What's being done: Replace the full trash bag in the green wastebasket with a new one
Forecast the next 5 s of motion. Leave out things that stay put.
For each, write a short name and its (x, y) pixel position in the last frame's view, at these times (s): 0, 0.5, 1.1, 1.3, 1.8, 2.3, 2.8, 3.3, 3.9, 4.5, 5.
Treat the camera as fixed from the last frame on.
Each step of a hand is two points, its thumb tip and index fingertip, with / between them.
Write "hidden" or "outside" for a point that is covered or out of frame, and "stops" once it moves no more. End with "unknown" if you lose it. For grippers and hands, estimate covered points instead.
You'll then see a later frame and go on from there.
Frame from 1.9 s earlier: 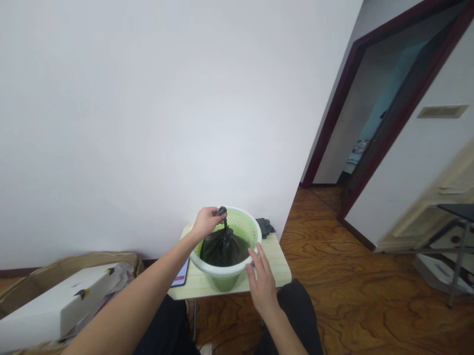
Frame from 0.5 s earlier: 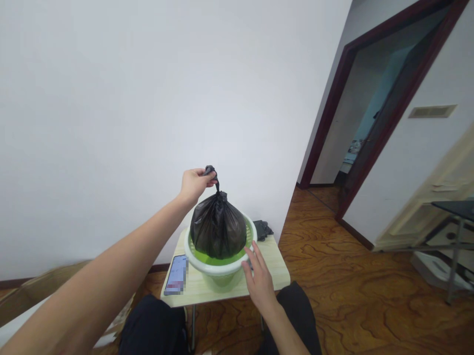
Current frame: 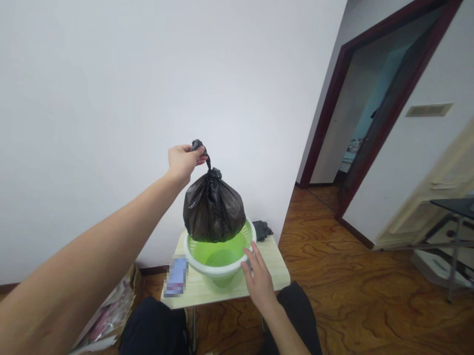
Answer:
tied black trash bag: (214, 208) (176, 190) (157, 208) (167, 214) (180, 222) stops
left hand: (204, 149)/(203, 151) (166, 126)/(165, 129) (147, 155)/(144, 157) (155, 168)/(153, 170) (177, 189)/(176, 190) (182, 192)/(182, 194) (184, 197)/(183, 198) unknown
right hand: (246, 264)/(244, 249) (246, 263)/(244, 249) (246, 262)/(244, 249) (246, 262)/(244, 249) (246, 263)/(244, 248) (246, 263)/(245, 248) (246, 264)/(244, 248) (246, 263)/(245, 246) (248, 247)/(255, 234) (252, 248)/(256, 234) (253, 263)/(251, 252)

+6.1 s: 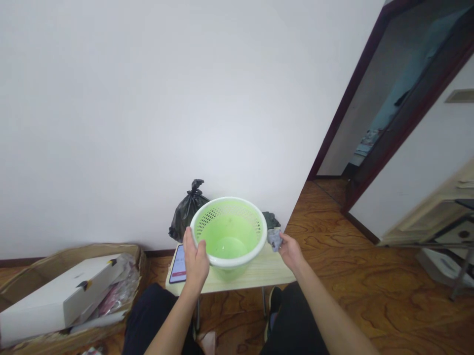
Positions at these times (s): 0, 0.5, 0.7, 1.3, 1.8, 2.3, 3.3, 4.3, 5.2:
green wastebasket with white rim: (229, 235) (229, 236) (229, 236) (228, 236) (236, 253) (243, 264) (247, 263) (247, 265) (239, 260)
small gray cloth: (275, 239) (277, 223) (272, 221) (262, 224) (255, 244) (232, 245) hidden hidden (213, 244)
left hand: (201, 239)/(189, 228) (202, 239)/(190, 228) (202, 240)/(188, 231) (207, 254)/(204, 243) (209, 276)/(207, 256) (212, 286)/(213, 264) (215, 285)/(215, 265) (214, 288)/(214, 266) (208, 284)/(210, 266)
right hand: (278, 233)/(275, 234) (281, 216)/(281, 216) (277, 214)/(276, 214) (265, 217)/(265, 216) (256, 242)/(254, 236) (234, 237)/(232, 237) (237, 258)/(234, 257) unknown

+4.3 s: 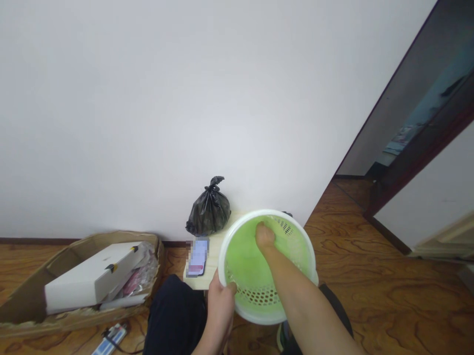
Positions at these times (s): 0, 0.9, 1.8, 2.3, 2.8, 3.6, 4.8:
small gray cloth: hidden (229, 240) (256, 235) (237, 237) (237, 232) (238, 224) (271, 252)
left hand: (234, 287)/(233, 264) (228, 282)/(229, 264) (227, 285)/(228, 264) (229, 285)/(230, 264) (228, 285)/(229, 263) (229, 283)/(223, 250) (227, 279)/(227, 250)

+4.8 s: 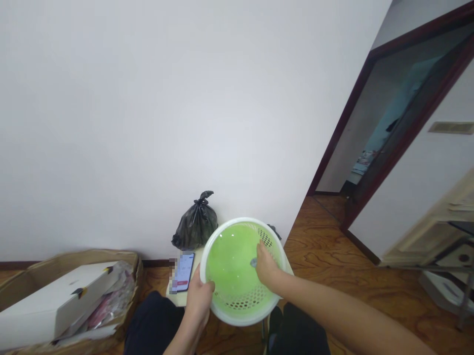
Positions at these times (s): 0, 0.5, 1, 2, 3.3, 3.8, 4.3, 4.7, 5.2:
small gray cloth: (255, 262) (232, 236) (237, 229) (214, 258) (223, 235) (222, 239) (227, 249) (213, 249) (214, 271)
left hand: (213, 287)/(213, 260) (213, 285)/(213, 256) (209, 284)/(210, 259) (212, 285)/(213, 262) (214, 279)/(212, 253) (214, 279)/(213, 254) (213, 278)/(211, 254) (216, 266)/(212, 253) (219, 263)/(214, 252)
right hand: (249, 267)/(246, 266) (235, 242)/(225, 241) (234, 239)/(227, 240) (209, 260)/(207, 259) (223, 234)/(229, 228) (220, 242)/(224, 233) (225, 245)/(224, 245) (214, 245)/(212, 243) (215, 273)/(213, 269)

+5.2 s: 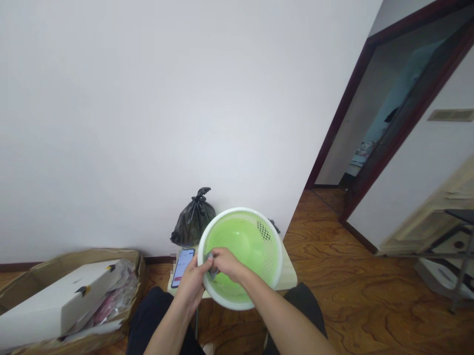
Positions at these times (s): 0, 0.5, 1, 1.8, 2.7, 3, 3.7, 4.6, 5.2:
small gray cloth: (212, 265) (233, 288) (262, 239) (221, 224) (222, 228) (223, 230) (201, 234) (200, 234) (243, 217)
left hand: (216, 258)/(212, 247) (215, 259)/(211, 248) (217, 259)/(213, 247) (220, 260)/(215, 247) (220, 262)/(216, 247) (220, 264)/(216, 246) (216, 269)/(213, 246) stops
right hand: (214, 268)/(211, 264) (243, 293)/(240, 298) (265, 245)/(265, 248) (224, 231)/(220, 225) unknown

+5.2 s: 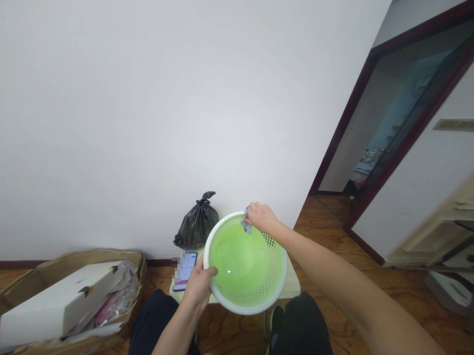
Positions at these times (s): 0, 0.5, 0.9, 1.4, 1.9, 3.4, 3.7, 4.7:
green wastebasket with white rim: (245, 262) (246, 261) (242, 256) (242, 254) (240, 249) stops
small gray cloth: (247, 222) (262, 228) (271, 241) (272, 264) (279, 246) (268, 244) (268, 248) hidden
left hand: (219, 272)/(216, 252) (219, 271)/(217, 251) (217, 268)/(213, 250) (217, 265)/(215, 246) (217, 255)/(215, 244) (230, 259)/(228, 265) stops
right hand: (246, 222)/(251, 214) (263, 224)/(268, 221) (272, 235)/(278, 236) (276, 257)/(282, 262) (285, 241)/(282, 233) (278, 249)/(267, 244) (279, 254)/(268, 252) unknown

